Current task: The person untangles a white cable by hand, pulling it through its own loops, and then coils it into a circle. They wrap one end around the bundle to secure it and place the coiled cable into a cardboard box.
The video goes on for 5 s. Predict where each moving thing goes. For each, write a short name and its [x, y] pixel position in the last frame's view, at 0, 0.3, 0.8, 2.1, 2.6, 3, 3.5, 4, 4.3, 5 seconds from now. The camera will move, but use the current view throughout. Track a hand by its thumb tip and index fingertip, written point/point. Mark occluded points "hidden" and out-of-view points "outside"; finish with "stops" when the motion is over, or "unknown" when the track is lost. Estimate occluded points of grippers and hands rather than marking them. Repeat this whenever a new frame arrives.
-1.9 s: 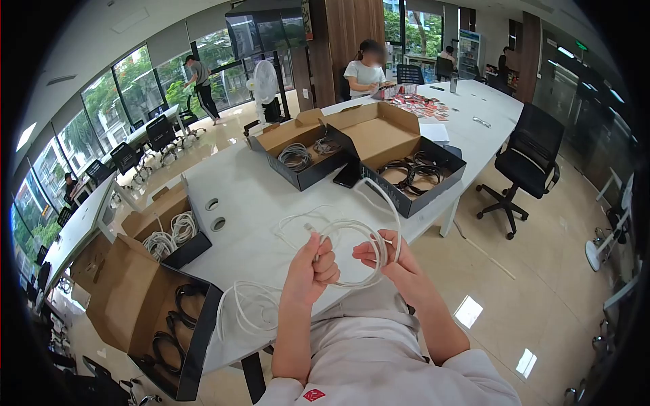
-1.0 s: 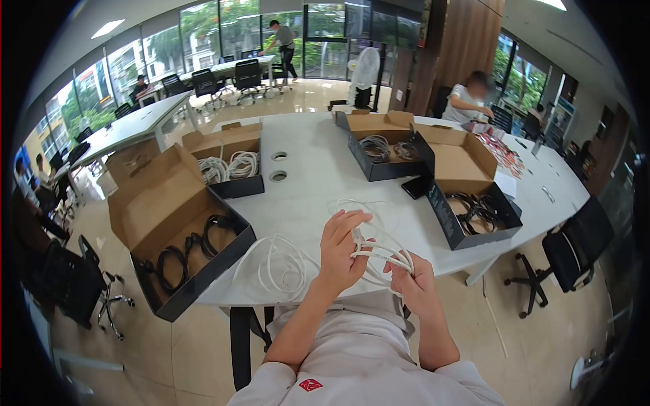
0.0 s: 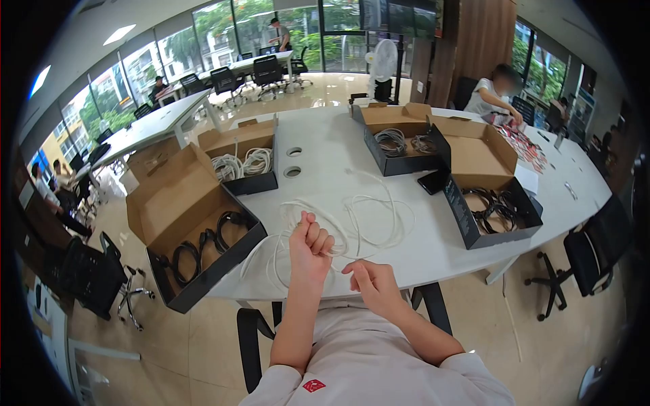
white cable: [320, 229] [340, 228] [379, 235] [392, 242] [376, 244] [397, 255] [416, 273] [417, 293] [404, 264] [378, 254]
left hand: [302, 213]/[310, 221] [319, 208]/[327, 220] [361, 208]/[365, 220] [357, 223]/[357, 252] [342, 215]/[341, 244] [373, 228]/[360, 258] [412, 255]/[387, 276] [421, 262]/[398, 281] [389, 235]/[375, 261] [366, 229]/[357, 257]
right hand: [358, 269]/[350, 271] [405, 257]/[388, 252] [398, 275]/[398, 283] [441, 220]/[436, 210] [400, 257]/[404, 258] [417, 251]/[429, 244] [426, 265]/[429, 249] [501, 249]/[497, 238] [488, 232]/[469, 232] [407, 232]/[396, 233]

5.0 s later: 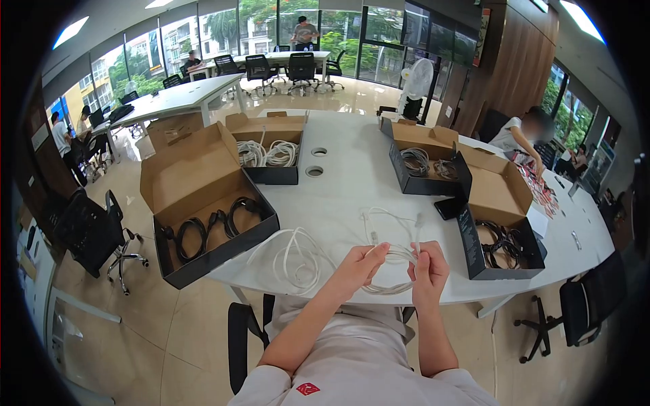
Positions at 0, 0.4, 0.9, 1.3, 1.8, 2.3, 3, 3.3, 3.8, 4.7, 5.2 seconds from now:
white cable: [391, 268] [401, 280] [420, 300] [429, 303] [425, 292] [395, 258] [408, 221] [384, 222] [342, 157] [277, 117] [274, 137]
left hand: [385, 242]/[370, 267] [398, 255]/[383, 274] [421, 270]/[410, 288] [425, 277]/[428, 289] [417, 270]/[431, 255] [369, 234]/[389, 227] [380, 219]/[384, 207] [375, 228]/[371, 211] [346, 227]/[346, 218] [337, 216]/[340, 213] [332, 212]/[337, 209]
right hand: [423, 252]/[412, 251] [411, 283]/[420, 286] [430, 303]/[435, 298] [435, 303]/[456, 294] [435, 283]/[447, 284] [413, 261]/[420, 241] [415, 235]/[423, 222] [384, 230]/[380, 226] [346, 147]/[343, 145] [285, 114]/[283, 106] [275, 147]/[270, 145]

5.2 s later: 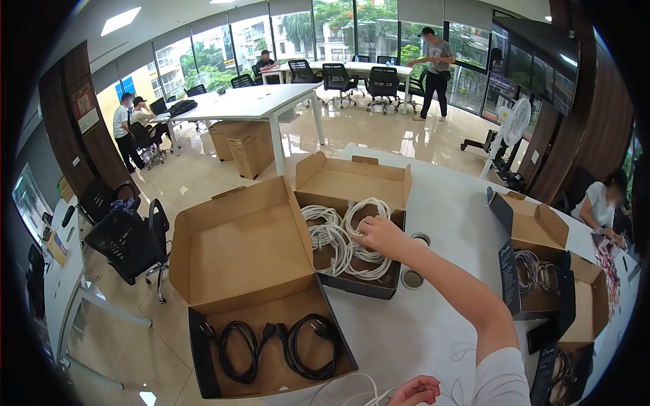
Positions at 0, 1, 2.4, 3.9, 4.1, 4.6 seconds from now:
white cable: [367, 219] [374, 235] stops
white cable: [366, 392] [366, 392] [357, 390] outside outside outside
left hand: [431, 393]/[437, 386] outside/[444, 395] outside outside outside outside
right hand: [368, 242]/[361, 237] [370, 247]/[375, 214] [490, 399]/[489, 390] outside outside outside

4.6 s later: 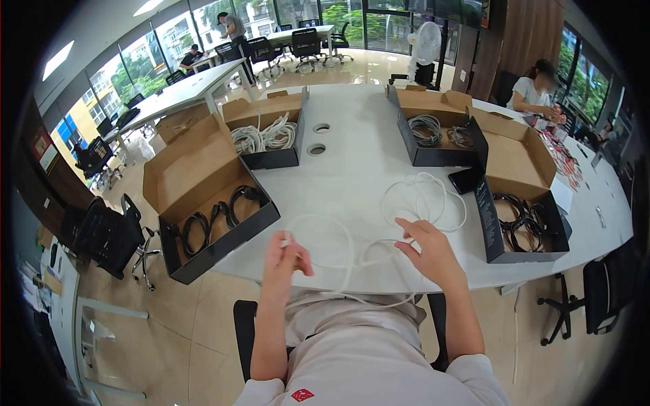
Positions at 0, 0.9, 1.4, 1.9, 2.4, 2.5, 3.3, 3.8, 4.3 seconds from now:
white cable: [361, 249] [360, 228] [329, 220] [345, 244] [350, 229] [348, 229] [330, 240] [333, 248] [364, 239]
left hand: [296, 243]/[298, 242] [327, 275]/[315, 247] [212, 259]/[231, 262] [265, 245]/[273, 241] [280, 242]/[287, 241] [278, 244]/[286, 242] [251, 254]/[259, 250] [276, 252]/[286, 252] [366, 274]/[363, 252]
right hand: [400, 248]/[400, 223] [401, 218]/[405, 214] [424, 203]/[429, 200] [393, 246]/[387, 223] [335, 285]/[346, 269] [334, 280]/[344, 266] [351, 239]/[338, 241] [341, 257]/[340, 268] [362, 277]/[361, 269]

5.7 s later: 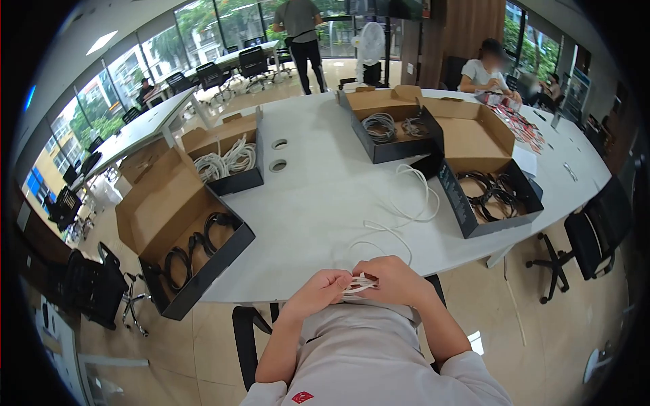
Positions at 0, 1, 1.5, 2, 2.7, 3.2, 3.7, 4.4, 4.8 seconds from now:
white cable: [371, 269] [345, 272] [346, 274] [344, 266] [363, 258] [378, 257] [344, 252] [316, 242] [359, 264]
left hand: [350, 278]/[356, 289] [312, 269]/[331, 271] [316, 261]/[318, 282] [298, 248]/[309, 268] [321, 240]/[331, 258] [345, 245]/[357, 261] [302, 249]/[316, 258] [295, 248]/[302, 243] [345, 258]/[358, 272]
right hand: [362, 291]/[359, 277] [341, 249]/[341, 261] [342, 251]/[336, 244] [358, 253]/[356, 251] [392, 248]/[379, 248] [412, 236]/[398, 244] [380, 243]/[361, 240] [360, 300]/[345, 292] [355, 275]/[357, 260]

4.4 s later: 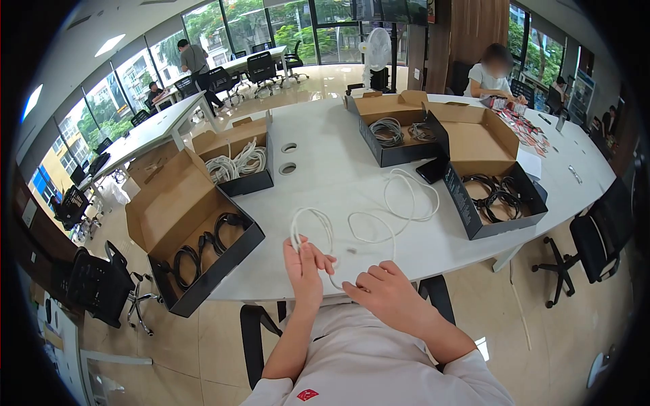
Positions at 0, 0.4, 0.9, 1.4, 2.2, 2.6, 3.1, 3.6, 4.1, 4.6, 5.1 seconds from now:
white cable: [325, 239] [366, 260] [367, 274] [371, 268] [361, 234] [365, 242] [397, 251] [438, 255] [415, 272] [361, 240] [334, 232]
left hand: [305, 244]/[312, 241] [353, 254]/[365, 268] [338, 248]/[344, 275] [332, 240]/[332, 273] [297, 226]/[318, 243] [319, 268]/[339, 277] [366, 276]/[365, 246] [428, 287]/[428, 287] [392, 252]/[408, 265] [325, 226]/[329, 237] [290, 228]/[299, 246]
right hand: [366, 295]/[353, 288] [362, 270]/[364, 255] [381, 274]/[379, 268] [393, 263]/[390, 255] [384, 243]/[370, 236] [370, 253]/[350, 253] [424, 239]/[407, 239] [449, 230]/[450, 232] [425, 252]/[432, 240] [415, 251]/[421, 231] [410, 247]/[386, 258]

